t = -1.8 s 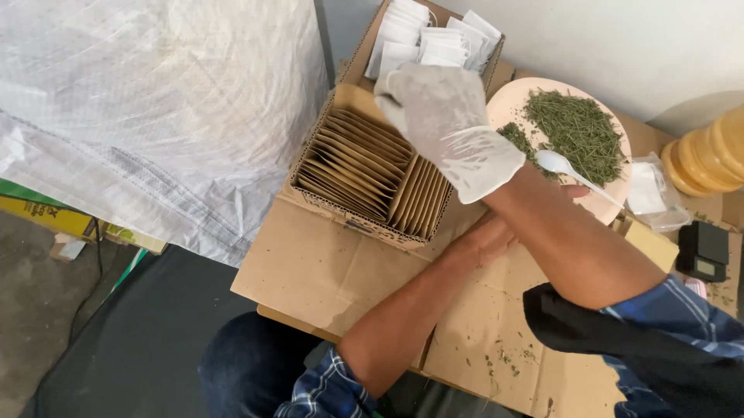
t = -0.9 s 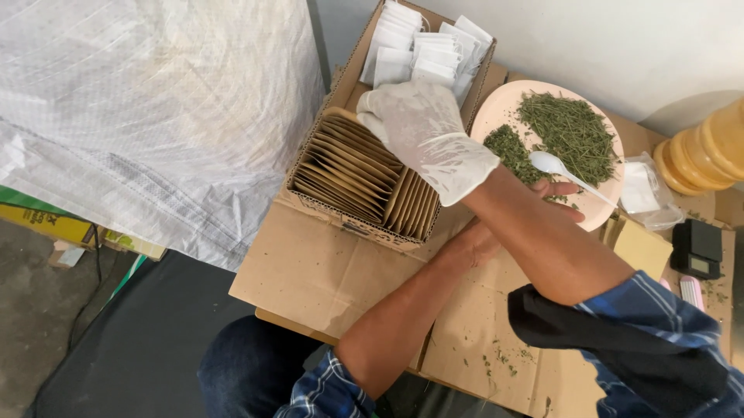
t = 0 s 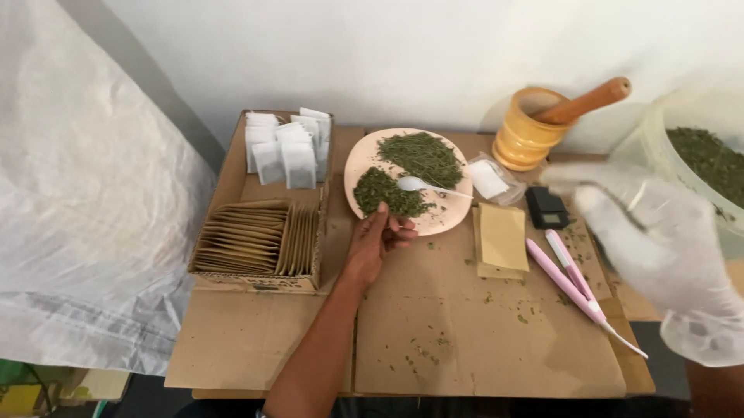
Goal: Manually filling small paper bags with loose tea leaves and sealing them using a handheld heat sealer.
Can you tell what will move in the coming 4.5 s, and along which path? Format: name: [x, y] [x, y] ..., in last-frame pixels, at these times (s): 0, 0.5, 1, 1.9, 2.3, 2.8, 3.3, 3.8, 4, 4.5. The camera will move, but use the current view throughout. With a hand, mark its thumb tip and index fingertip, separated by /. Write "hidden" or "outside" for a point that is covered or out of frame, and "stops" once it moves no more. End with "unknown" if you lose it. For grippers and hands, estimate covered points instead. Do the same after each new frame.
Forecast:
white filled tea bag with string: [299, 166] [299, 166] [299, 166] [299, 166] [299, 166] [299, 166] [341, 125] [342, 123] [335, 127] [321, 124]
left hand: [382, 208]/[398, 228] [384, 202]/[401, 227] [405, 186]/[417, 213] [420, 191]/[425, 214] [379, 137]/[392, 143] [291, 121]/[266, 122] [310, 124]/[290, 116] [304, 116]/[279, 93] [288, 115]/[285, 108] [266, 102]/[263, 89]
right hand: [582, 191]/[553, 170] [481, 270]/[481, 265] [477, 242]/[474, 242] [471, 245]/[475, 252] [481, 243]/[480, 251] [480, 240]/[487, 254] [471, 243]/[474, 253] stops

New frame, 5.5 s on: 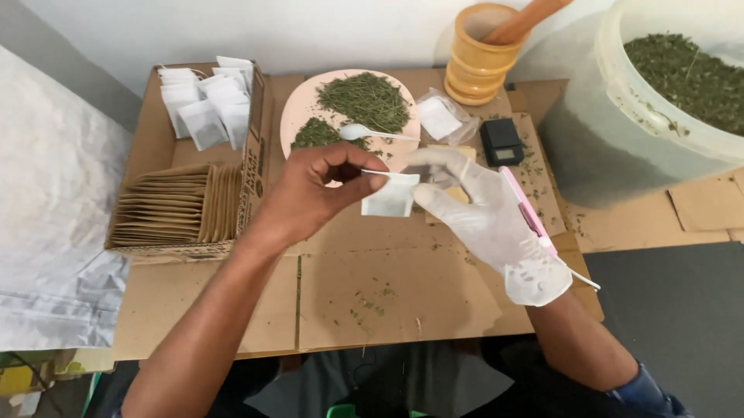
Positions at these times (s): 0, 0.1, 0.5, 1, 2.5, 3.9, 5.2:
pink handheld heat sealer: [527, 209] [527, 209] [527, 209] [527, 209] [524, 195] [442, 221] [432, 223]
white filled tea bag with string: [389, 194] [407, 201] [435, 201] [442, 214] [409, 192] [437, 209] [418, 218]
left hand: [385, 187]/[385, 168] [396, 186]/[399, 173] [402, 191]/[401, 188] [395, 188]/[395, 192] [365, 170]/[368, 174] [397, 195]/[399, 198] [378, 188]/[389, 194]
right hand: [411, 190]/[408, 156] [413, 188]/[410, 179] [434, 188]/[429, 183] [440, 195]/[438, 187] [523, 220]/[524, 183] [440, 236]/[437, 204] [432, 235]/[431, 209]

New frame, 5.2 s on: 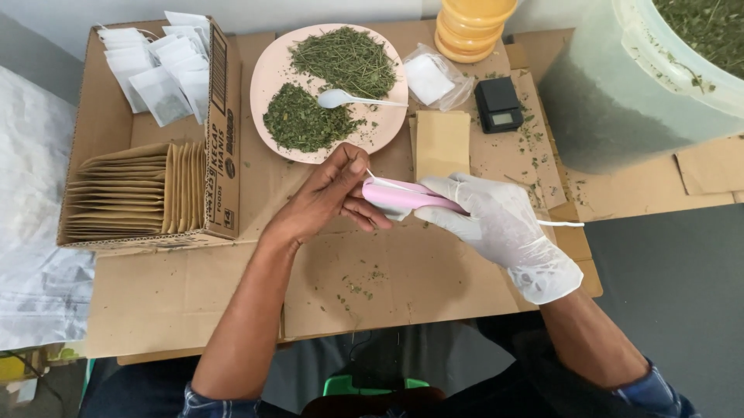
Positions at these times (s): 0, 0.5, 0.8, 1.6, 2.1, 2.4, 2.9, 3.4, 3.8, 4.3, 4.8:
left hand: [357, 163]/[372, 169] [344, 159]/[359, 164] [343, 160]/[356, 164] stops
right hand: [420, 213]/[419, 184] [413, 208]/[410, 180] [412, 210]/[408, 182] [411, 210]/[409, 184] [410, 211]/[409, 183] [410, 210]/[410, 185] [410, 211]/[408, 184] [408, 212]/[407, 185] stops

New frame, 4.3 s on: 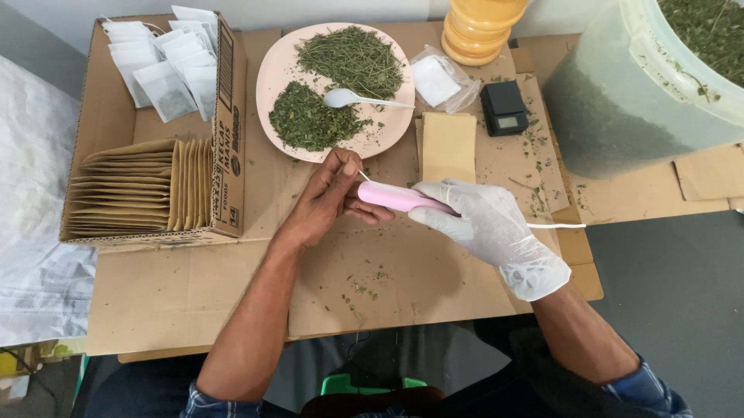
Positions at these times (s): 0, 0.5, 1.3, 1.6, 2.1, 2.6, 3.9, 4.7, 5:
pink handheld heat sealer: [415, 201] [411, 200] [410, 199] [410, 199] [412, 198] [403, 199] [413, 184] [412, 209] [501, 183]
white filled tea bag with string: hidden hidden hidden hidden hidden hidden [385, 191] [383, 179] [381, 173]
left hand: [348, 164]/[360, 167] [349, 163]/[361, 168] [349, 163]/[360, 166] [349, 163]/[361, 166] [349, 162]/[359, 166] [348, 162]/[359, 166] [344, 165]/[355, 168] [341, 157]/[353, 160] [335, 153]/[349, 157]
right hand: [412, 214]/[413, 189] [412, 211]/[411, 191] [410, 210]/[411, 189] [410, 210]/[411, 190] [410, 211]/[413, 187] [410, 210]/[415, 182] [416, 198]/[419, 174] [440, 212]/[452, 170] [513, 186]/[541, 162]

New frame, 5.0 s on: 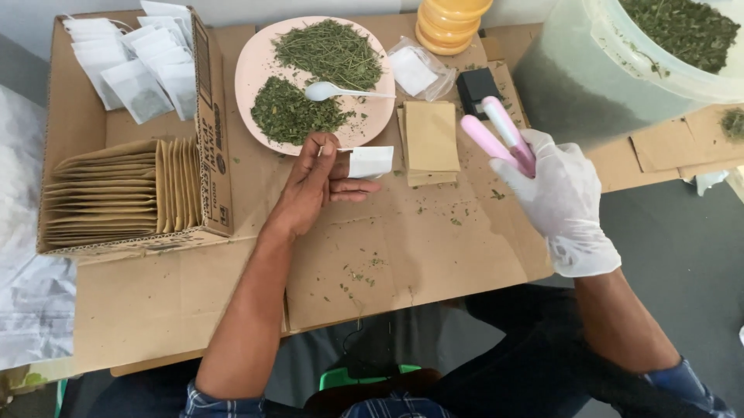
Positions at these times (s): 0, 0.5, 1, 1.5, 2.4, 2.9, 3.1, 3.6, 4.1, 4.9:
pink handheld heat sealer: [507, 145] [514, 158] [508, 155] [515, 172] stops
white filled tea bag with string: [371, 161] [363, 153] [360, 157] [354, 154] [350, 153] [345, 153] [354, 159] [368, 180] [361, 184] [343, 216]
flat brown paper envelope: [431, 136] [431, 136] [431, 136] [431, 136] [433, 139] [456, 125] [460, 105] [386, 144] [351, 152] [320, 222]
left hand: [325, 144]/[338, 148] [315, 142]/[323, 145] [312, 141]/[322, 143] [304, 137]/[315, 142] [301, 135]/[312, 140] [297, 135]/[307, 139] [301, 138]/[313, 139] [323, 143]/[336, 146] [329, 142]/[340, 147] [341, 143]/[336, 156]
right hand: [495, 167]/[519, 142] [491, 182]/[517, 163] [486, 171]/[514, 148] [427, 176]/[430, 152] [443, 170]/[447, 170] [477, 141]/[472, 127] [484, 118]/[477, 107] [388, 159]/[390, 151] [364, 174]/[363, 169] [356, 199]/[346, 192]

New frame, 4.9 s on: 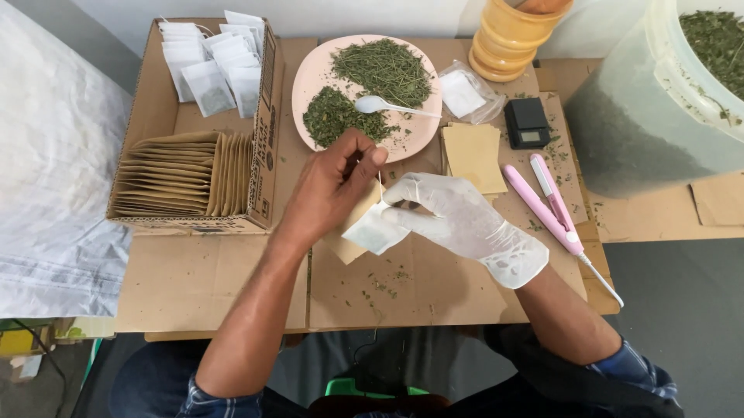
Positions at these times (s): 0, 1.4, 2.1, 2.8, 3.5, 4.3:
white filled tea bag with string: [377, 228] [377, 222] [389, 199] [420, 185] [420, 196] [430, 214]
flat brown paper envelope: [355, 230] [347, 240] [328, 246] [349, 220] [370, 207] [403, 173]
left hand: [384, 158]/[377, 169] [384, 166]/[383, 178] [384, 204]/[386, 199] [355, 149]/[362, 161] [376, 144]/[375, 141] [418, 213]/[424, 167]
right hand: [391, 213]/[382, 205] [392, 200]/[382, 167] [397, 187]/[399, 181] [410, 176]/[400, 160] [400, 202]/[393, 189] [399, 185]/[408, 179]

